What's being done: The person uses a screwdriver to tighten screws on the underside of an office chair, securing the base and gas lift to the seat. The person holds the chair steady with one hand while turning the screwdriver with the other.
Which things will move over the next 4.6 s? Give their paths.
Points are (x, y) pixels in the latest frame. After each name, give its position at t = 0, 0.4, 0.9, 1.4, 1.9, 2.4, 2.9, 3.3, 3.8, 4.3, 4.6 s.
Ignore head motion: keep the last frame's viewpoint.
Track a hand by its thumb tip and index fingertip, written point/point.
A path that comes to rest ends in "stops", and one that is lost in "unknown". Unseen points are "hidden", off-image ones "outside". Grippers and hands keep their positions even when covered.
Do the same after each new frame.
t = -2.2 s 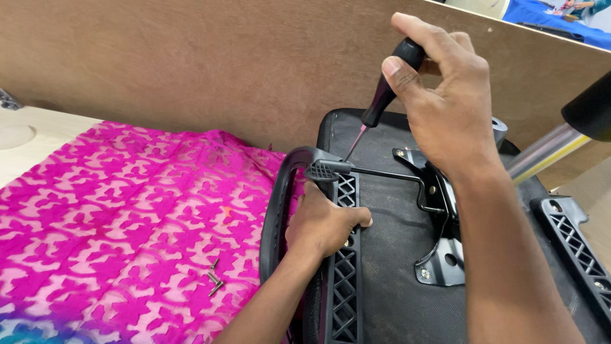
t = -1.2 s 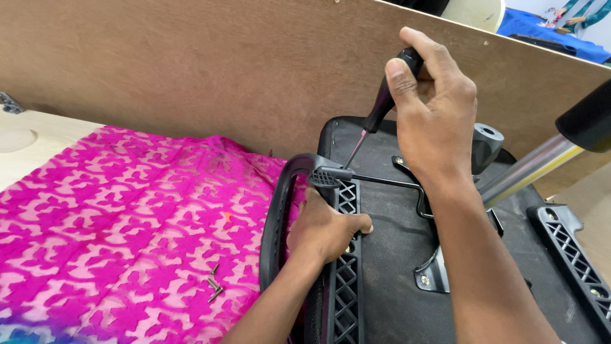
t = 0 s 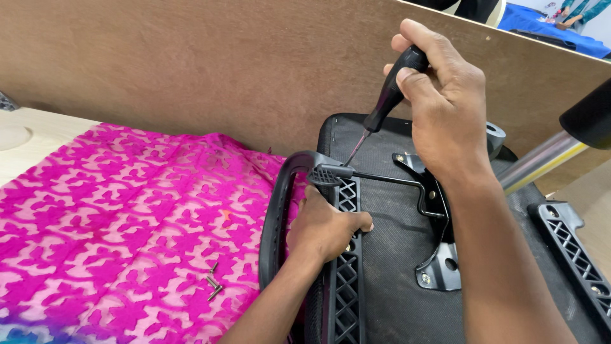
black-handled screwdriver: (386, 104) (383, 112) (395, 120) (404, 123) (405, 120) (397, 110) (384, 106) (390, 107) (391, 109) (388, 109) (387, 106)
left hand: (368, 228)/(307, 193) (368, 226)/(311, 196) (367, 227)/(316, 198) (367, 226)/(317, 191) (365, 227)/(316, 196) (365, 225)/(314, 192) (364, 227)/(314, 190) (366, 225)/(313, 190) (365, 229)/(318, 199) (366, 227)/(316, 194) (364, 226)/(317, 193)
right hand: (400, 65)/(402, 20) (368, 63)/(390, 34) (392, 83)/(412, 58) (410, 94)/(431, 56) (416, 93)/(441, 52) (397, 84)/(420, 37) (395, 72)/(408, 34) (412, 70)/(412, 29) (390, 62)/(413, 36) (385, 65)/(401, 41) (398, 66)/(410, 28)

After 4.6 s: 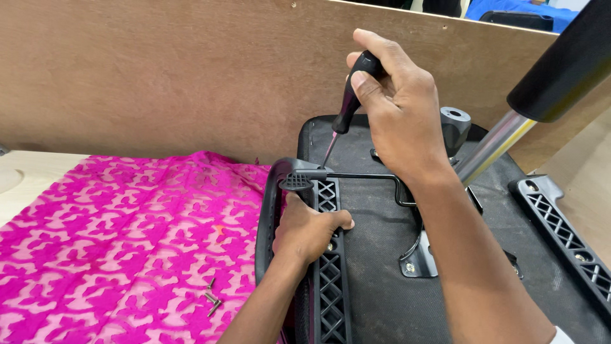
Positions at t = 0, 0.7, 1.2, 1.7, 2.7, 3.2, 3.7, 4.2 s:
right hand: (350, 71)/(356, 34) (335, 80)/(345, 41) (351, 80)/(360, 43) (356, 86)/(356, 41) (354, 82)/(356, 31) (347, 82)/(349, 41) (352, 75)/(352, 32) (355, 74)/(352, 33)

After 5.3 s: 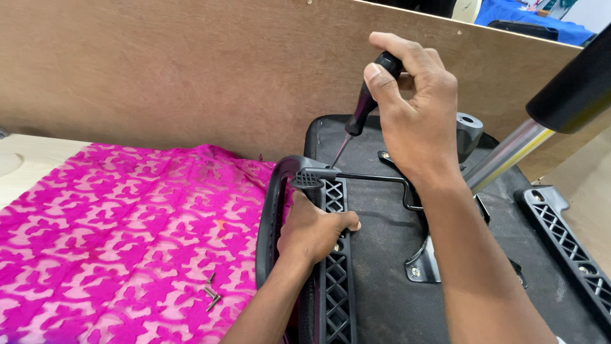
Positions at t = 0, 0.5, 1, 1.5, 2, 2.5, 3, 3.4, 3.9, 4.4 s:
right hand: (368, 68)/(370, 35) (361, 81)/(382, 49) (351, 84)/(376, 48) (355, 81)/(376, 39) (372, 77)/(375, 41) (379, 73)/(373, 43) (371, 57)/(373, 39) (346, 71)/(365, 37) (352, 70)/(370, 33) (363, 72)/(373, 37)

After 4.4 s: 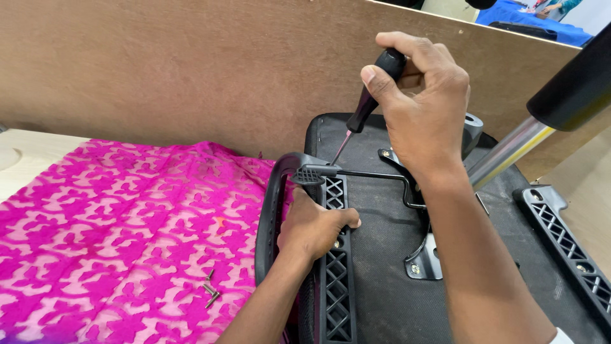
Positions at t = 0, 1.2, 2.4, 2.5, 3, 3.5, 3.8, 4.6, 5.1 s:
black-handled screwdriver: (365, 107) (517, 169) (546, 200) (552, 200) (513, 206) (482, 208) (482, 207) stops
black office chair: (443, 216) (458, 239) (471, 220) (471, 220) (464, 230) (459, 235) (457, 233) (453, 226) (494, 234)
left hand: (357, 223)/(299, 191) (358, 215)/(315, 190) (444, 192)/(395, 161) (489, 188)/(432, 156) (599, 103)/(548, 136) (600, 97)/(552, 135) (602, 95)/(543, 131) (588, 102)/(538, 134) outside
right hand: (367, 69)/(378, 34) (536, 149)/outside (541, 177)/(609, 127) (554, 174)/(604, 130) (539, 159)/(523, 162) (513, 165)/(478, 174) (511, 162)/(479, 174) (509, 157)/(478, 173) (504, 154)/(482, 170)

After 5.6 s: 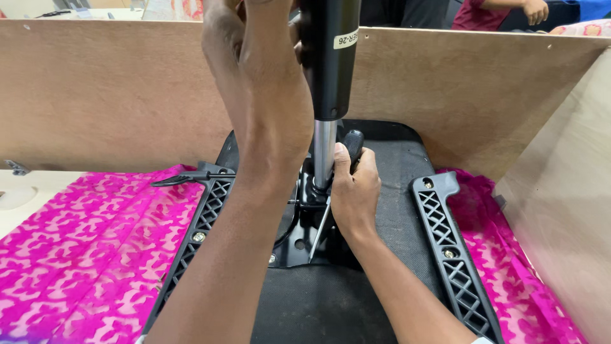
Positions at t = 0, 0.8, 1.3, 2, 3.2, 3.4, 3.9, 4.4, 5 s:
black-handled screwdriver: (332, 194) (338, 186) (287, 205) (247, 208) (230, 203) (228, 205) (244, 206) (233, 209) (230, 207)
black office chair: (318, 220) (317, 218) (299, 224) stops
left hand: outside/(274, 53) (270, 101)/(233, 91) (254, 240)/(259, 223) (261, 255)/(264, 247) (262, 253)/(266, 246) (262, 254)/(268, 246) (251, 247)/(257, 241) (249, 251)/(256, 242) (254, 248)/(257, 236)
right hand: (341, 145)/(340, 162) (334, 142)/(339, 147) (275, 190)/(302, 176) (223, 194)/(270, 185) (208, 196)/(238, 162) (203, 189)/(229, 154) (227, 192)/(249, 180) (218, 196)/(238, 156) (213, 194)/(232, 154)

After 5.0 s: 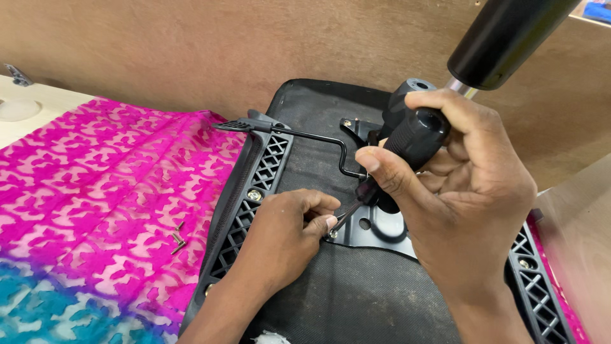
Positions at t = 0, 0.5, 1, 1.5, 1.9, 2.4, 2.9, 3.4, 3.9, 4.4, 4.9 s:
black-handled screwdriver: (389, 164) (396, 165) (383, 178) (397, 162) (379, 161) (386, 153) (377, 155) (387, 153) (386, 156) (378, 151) (386, 149)
left hand: (336, 218)/(334, 206) (322, 204)/(272, 150) (293, 213)/(275, 198) (289, 206)/(238, 168) (343, 225)/(341, 203) (351, 230)/(341, 218) (341, 243)/(340, 212) (342, 251)/(332, 205) (342, 248)/(332, 205) (344, 248)/(334, 205) (343, 241)/(333, 207)
right hand: (372, 143)/(412, 97) (372, 156)/(421, 91) (361, 169)/(378, 117) (370, 145)/(401, 92) (387, 150)/(405, 101) (393, 132)/(422, 89) (391, 136)/(410, 98) (413, 134)/(431, 98) (411, 128)/(431, 96) (382, 126)/(411, 86) (381, 129)/(414, 89)

